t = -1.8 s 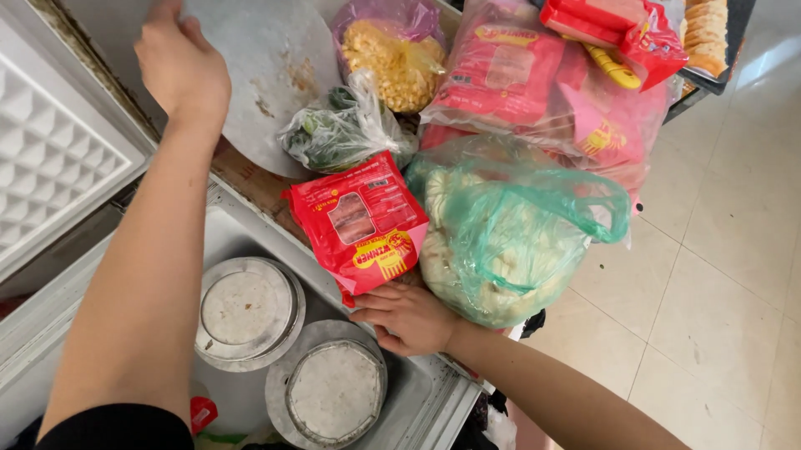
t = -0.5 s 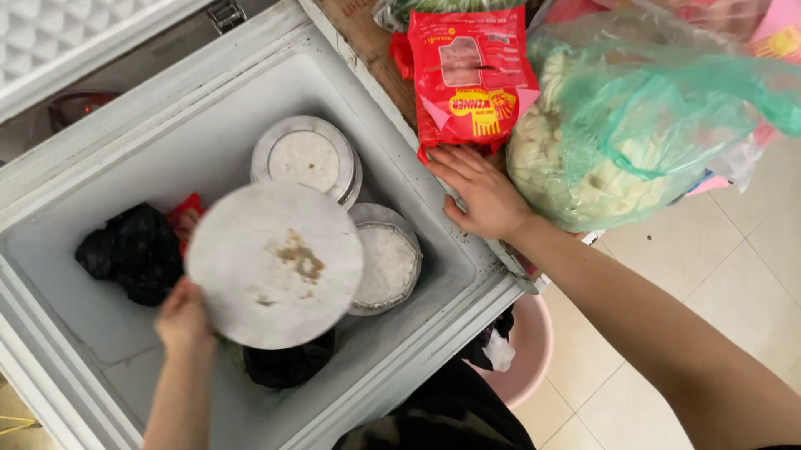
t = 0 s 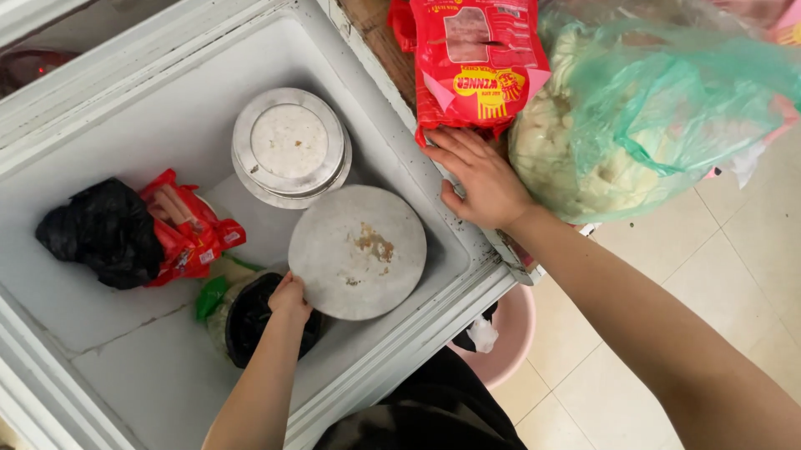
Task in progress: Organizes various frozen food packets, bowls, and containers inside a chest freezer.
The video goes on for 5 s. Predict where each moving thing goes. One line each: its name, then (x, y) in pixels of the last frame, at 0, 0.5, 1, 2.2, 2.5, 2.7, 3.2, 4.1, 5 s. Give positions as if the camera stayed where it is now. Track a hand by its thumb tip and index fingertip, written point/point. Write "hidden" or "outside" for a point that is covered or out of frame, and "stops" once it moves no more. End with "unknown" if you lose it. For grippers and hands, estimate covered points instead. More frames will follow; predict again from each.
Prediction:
round flat metal plate: (358, 252) (350, 240) (341, 251) stops
bowl covered in black plastic: (265, 318) (265, 318) (265, 318) (332, 241) (362, 239) (363, 235) (358, 238) (254, 233) (248, 282)
left hand: (300, 276)/(296, 270) (298, 267)/(292, 257) (341, 263)/(339, 246) (304, 251)/(282, 231) (370, 258)/(340, 209) (406, 283)/(399, 226) (404, 275)/(390, 228) (233, 267)/(234, 272) (224, 312)/(211, 318)
right hand: (446, 185)/(428, 150) (445, 183)/(425, 148) (443, 173)/(422, 139) (459, 173)/(440, 140) (466, 176)/(448, 143) (467, 175)/(449, 142) (458, 171)/(439, 140) (454, 165)/(432, 144) (425, 226)/(420, 204)

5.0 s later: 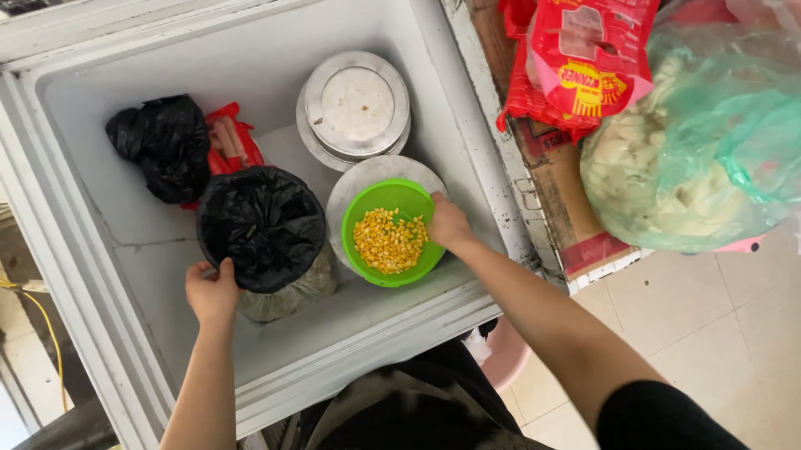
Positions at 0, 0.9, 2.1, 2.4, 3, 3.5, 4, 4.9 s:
bowl covered in black plastic: (262, 229) (362, 275) (319, 187) stops
green basket of corn kernels: (393, 233) (369, 221) (375, 241) (357, 208) stops
large clear bag of brownish food: (290, 292) (290, 292) (290, 292) (290, 292) (290, 292) (252, 274) (265, 207) (228, 145)
left hand: (230, 259)/(216, 263) (331, 229)/(321, 219) (239, 238)/(205, 201) outside outside outside outside outside
right hand: (437, 220)/(436, 199) (411, 221)/(414, 171) (347, 255)/(381, 213) (281, 287)/(298, 236) (224, 304)/(214, 277) (237, 276)/(246, 268) (253, 212)/(256, 205) (253, 142)/(248, 129)

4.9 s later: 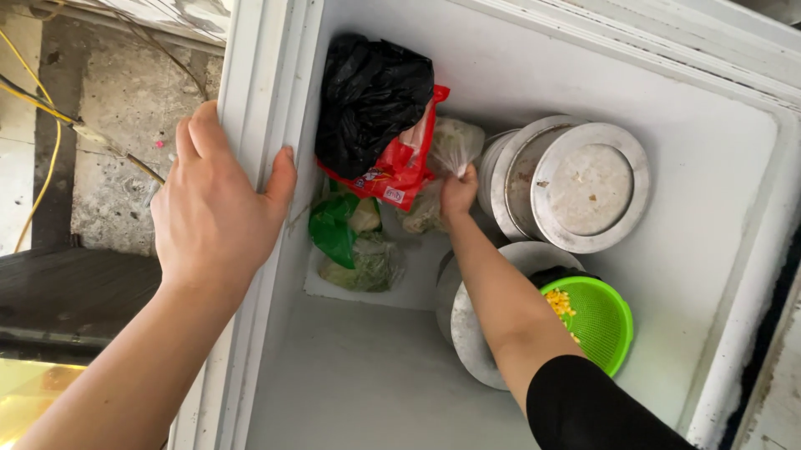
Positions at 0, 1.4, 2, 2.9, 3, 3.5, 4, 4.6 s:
green plastic food packet: (340, 225) (348, 245) (359, 261) (360, 194) stops
small clear bag of pale greens: (363, 266) (363, 266) (363, 266) (342, 277) (349, 276) (440, 203) (468, 158) (440, 132)
left hand: (286, 155)/(208, 110) (281, 153)/(201, 109) (272, 150)/(194, 113) (271, 135)/(184, 87) (265, 131)/(178, 87) (261, 120)/(177, 76) (263, 128)/(178, 80) (264, 117)/(180, 69)
right hand: (449, 166)/(453, 153) (354, 237)/(357, 226) (380, 254)/(375, 245) (362, 282)/(374, 271) (363, 286)/(372, 282) (461, 179)/(468, 179) (483, 161)/(484, 166) (379, 210)/(386, 206)

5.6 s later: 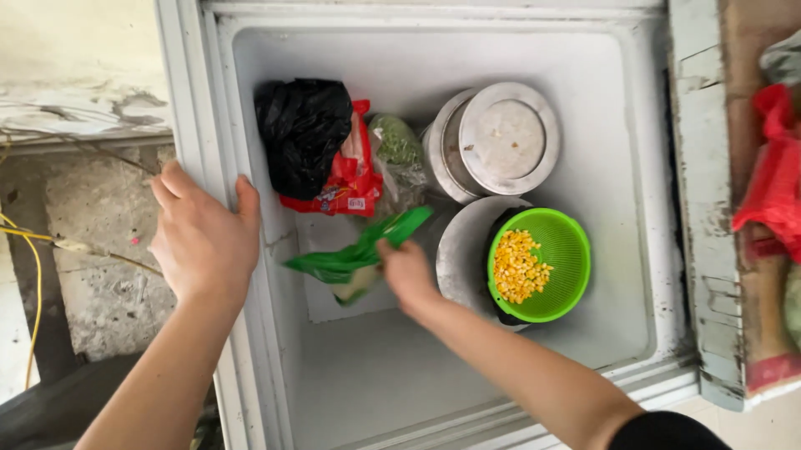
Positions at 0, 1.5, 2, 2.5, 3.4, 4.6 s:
green plastic food packet: (357, 256) (406, 133) stops
knotted clear bag of dark greens: hidden (791, 45) (791, 45) (791, 45) (791, 45) (795, 69)
left hand: (243, 181)/(175, 169) (261, 227)/(207, 216) unknown
right hand: (381, 240)/(377, 241) (621, 419)/(622, 393) outside outside outside outside

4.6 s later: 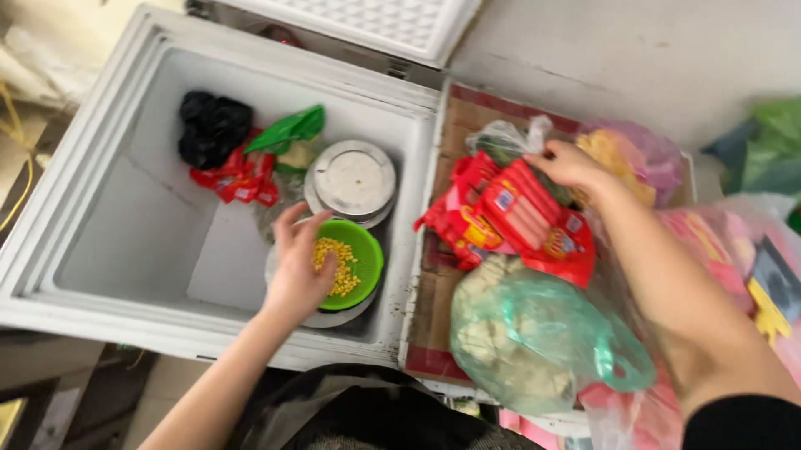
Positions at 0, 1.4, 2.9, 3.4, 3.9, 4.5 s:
knotted clear bag of dark greens: (513, 143) (222, 231) (272, 187) (259, 267) stops
yellow-handled scraper: (771, 295) (771, 295) (771, 295) (771, 295) (771, 295) outside
left hand: (329, 256)/(328, 214) (67, 174)/(55, 138) (59, 164)/(51, 131) (51, 164)/(42, 130) (128, 194)/(117, 168) (426, 314)/(438, 281)
right hand: (526, 160)/(537, 160) (243, 241)/(245, 234) (283, 182)/(291, 190) (223, 225)/(246, 217) (238, 256)/(247, 243) outside

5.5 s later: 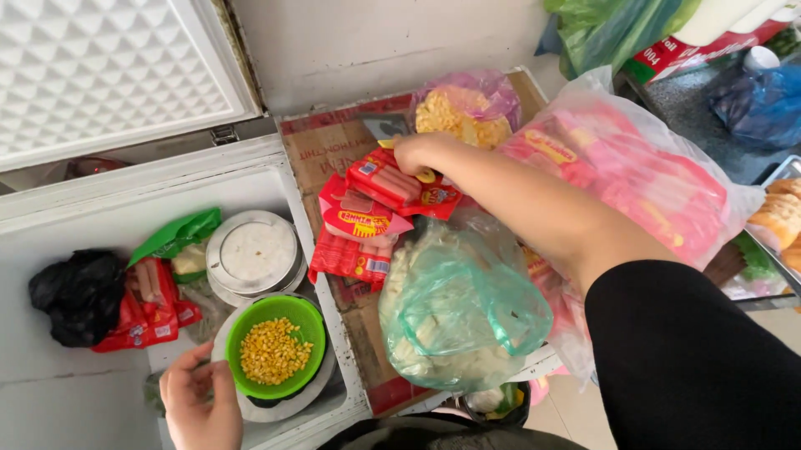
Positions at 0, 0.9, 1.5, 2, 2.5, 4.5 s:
knotted clear bag of dark greens: (156, 391) (156, 391) (156, 391) (156, 391) (156, 391) (183, 343)
yellow-handled scraper: (389, 138) (409, 151) (409, 151) (409, 151) hidden hidden
large clear bag of sausage packs: (626, 175) (602, 208) (608, 231) (560, 188) (303, 295) (213, 335)
left hand: (227, 363)/(208, 347) (545, 135)/(511, 117) (563, 159)/(555, 159) (472, 161)/(476, 116) (136, 357)/(186, 348) (179, 344)/(183, 347)
right hand: (408, 166)/(400, 147) (742, 255)/(705, 261) (719, 248)/(687, 239) (536, 180)/(535, 169) (274, 282)/(277, 253) (197, 375)/(201, 348)

